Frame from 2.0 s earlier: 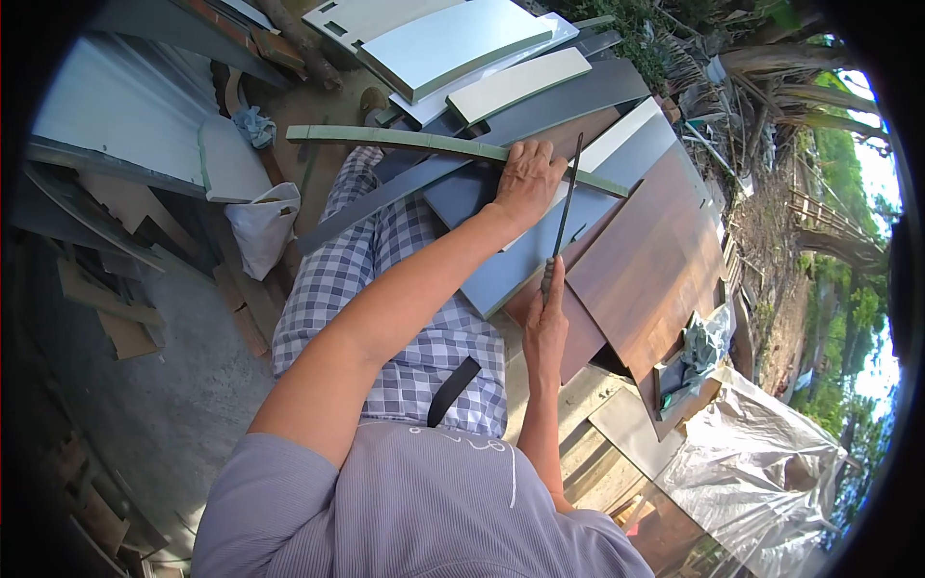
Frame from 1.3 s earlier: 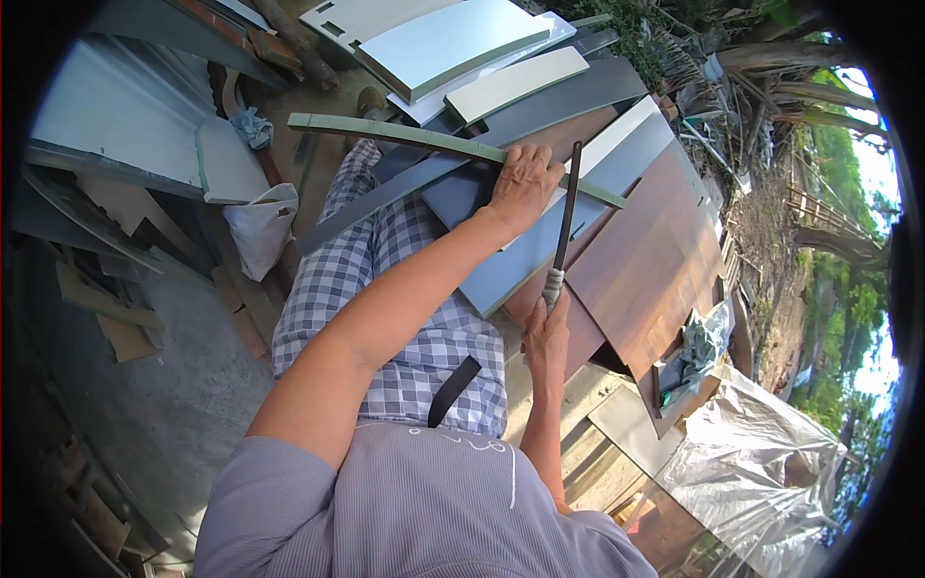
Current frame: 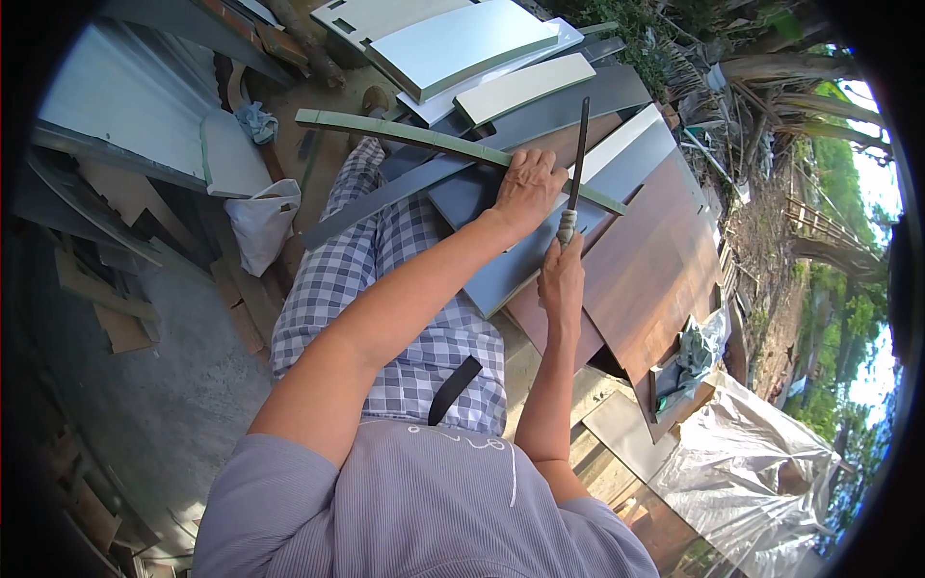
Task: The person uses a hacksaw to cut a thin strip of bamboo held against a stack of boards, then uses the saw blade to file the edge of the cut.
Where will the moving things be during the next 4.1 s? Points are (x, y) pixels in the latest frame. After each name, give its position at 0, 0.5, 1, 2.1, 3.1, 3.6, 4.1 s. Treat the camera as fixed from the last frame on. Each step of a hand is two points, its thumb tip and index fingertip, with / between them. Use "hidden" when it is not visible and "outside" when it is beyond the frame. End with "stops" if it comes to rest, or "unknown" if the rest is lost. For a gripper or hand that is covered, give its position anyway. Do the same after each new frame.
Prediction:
hacksaw blade with wrapped handle: (575, 185) (569, 222) (569, 217) (566, 244) (574, 187) (560, 249) (574, 192)
right hand: (554, 243)/(564, 236) (546, 282)/(553, 280) (546, 279)/(556, 269) (544, 308)/(553, 299) (551, 248)/(565, 236) (536, 313)/(549, 295) (551, 256)/(564, 241)

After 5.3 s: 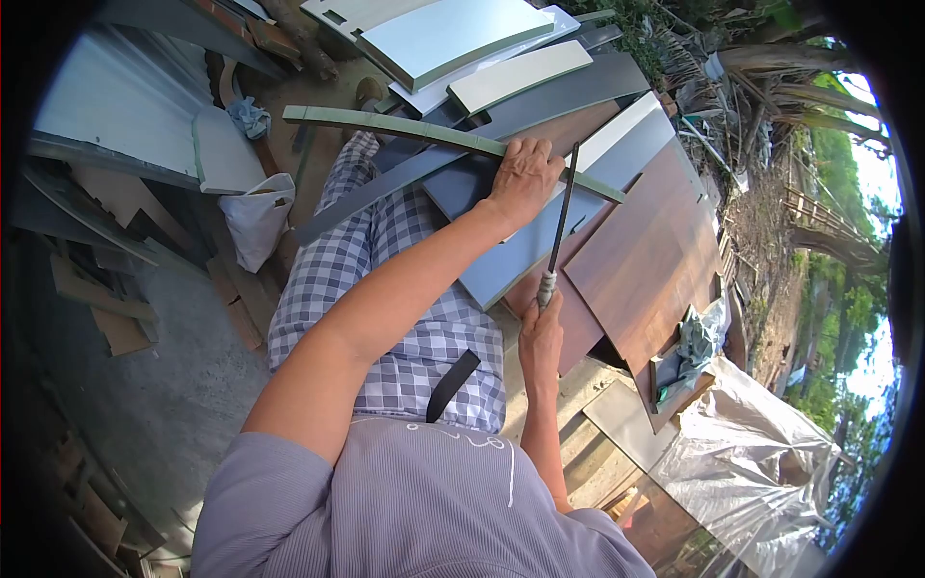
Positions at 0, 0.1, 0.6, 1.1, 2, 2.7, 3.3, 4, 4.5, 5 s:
hacksaw blade with wrapped handle: (558, 238) (564, 216) (561, 226) (570, 180) (570, 182) (584, 209) (576, 224) (567, 215) stops
right hand: (535, 302)/(550, 284) (544, 280)/(556, 266) (539, 287)/(549, 281) (550, 244)/(562, 230) (550, 250)/(560, 238) (563, 278)/(586, 258) (552, 288)/(576, 262) (548, 279)/(569, 254) (545, 276)/(568, 251) unknown

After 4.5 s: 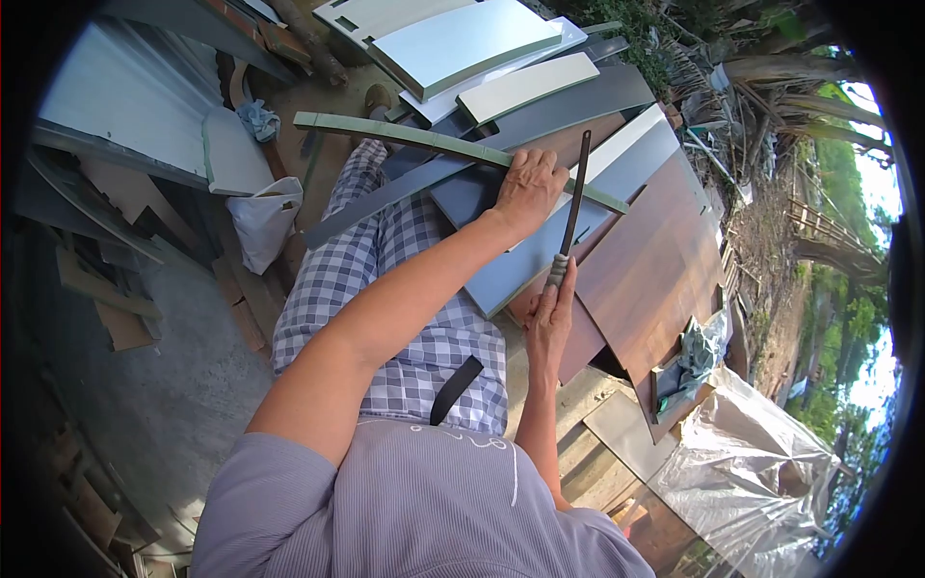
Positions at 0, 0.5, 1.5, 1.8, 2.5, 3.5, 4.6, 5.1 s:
hacksaw blade with wrapped handle: (571, 223) (572, 220) (573, 214) (579, 186) (579, 186) (571, 229) (572, 216) (575, 200)

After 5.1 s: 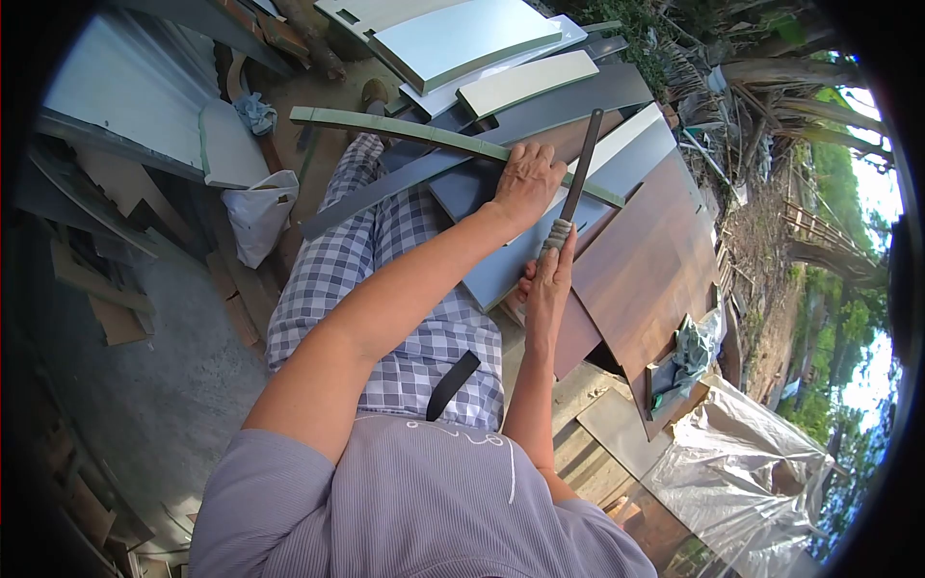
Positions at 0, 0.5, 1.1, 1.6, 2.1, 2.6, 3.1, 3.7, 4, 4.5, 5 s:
hacksaw blade with wrapped handle: (574, 195) (586, 225) (566, 227) (570, 215) (572, 211) (572, 212) (572, 212) (573, 201) (569, 224) (572, 212) (574, 203)
right hand: (553, 248)/(572, 228) (556, 287)/(582, 264) (545, 288)/(566, 264) (550, 275)/(570, 250) (552, 270)/(573, 246) (556, 271)/(575, 246) (557, 271)/(576, 246) (561, 257)/(578, 233) (555, 285)/(573, 260) (559, 274)/(576, 247) (562, 260)/(579, 236)

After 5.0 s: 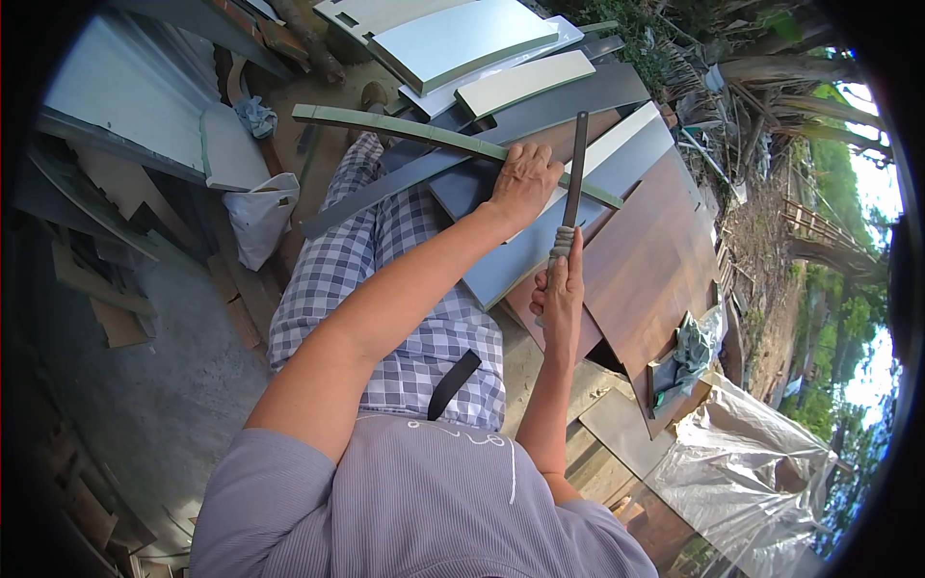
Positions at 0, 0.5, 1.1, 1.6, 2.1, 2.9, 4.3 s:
hacksaw blade with wrapped handle: (572, 201) (574, 194) (574, 194) (573, 192) (573, 194) (573, 198) (565, 226)

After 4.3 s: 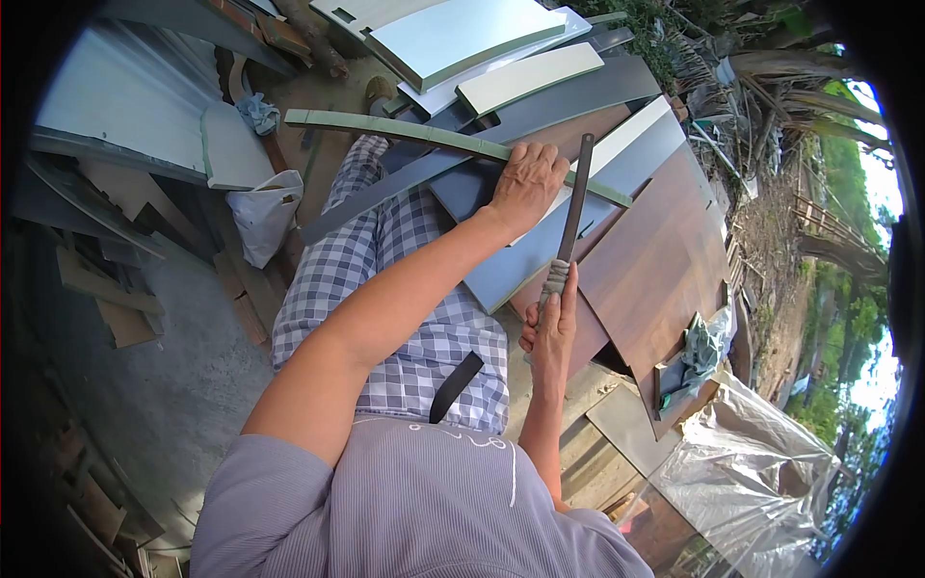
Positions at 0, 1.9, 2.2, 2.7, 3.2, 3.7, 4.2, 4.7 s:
right hand: (555, 294)/(574, 267) (556, 287)/(576, 261) (554, 294)/(574, 268) (553, 292)/(573, 266) (553, 286)/(574, 261) (554, 283)/(575, 259) (556, 278)/(576, 254) (556, 273)/(576, 248)

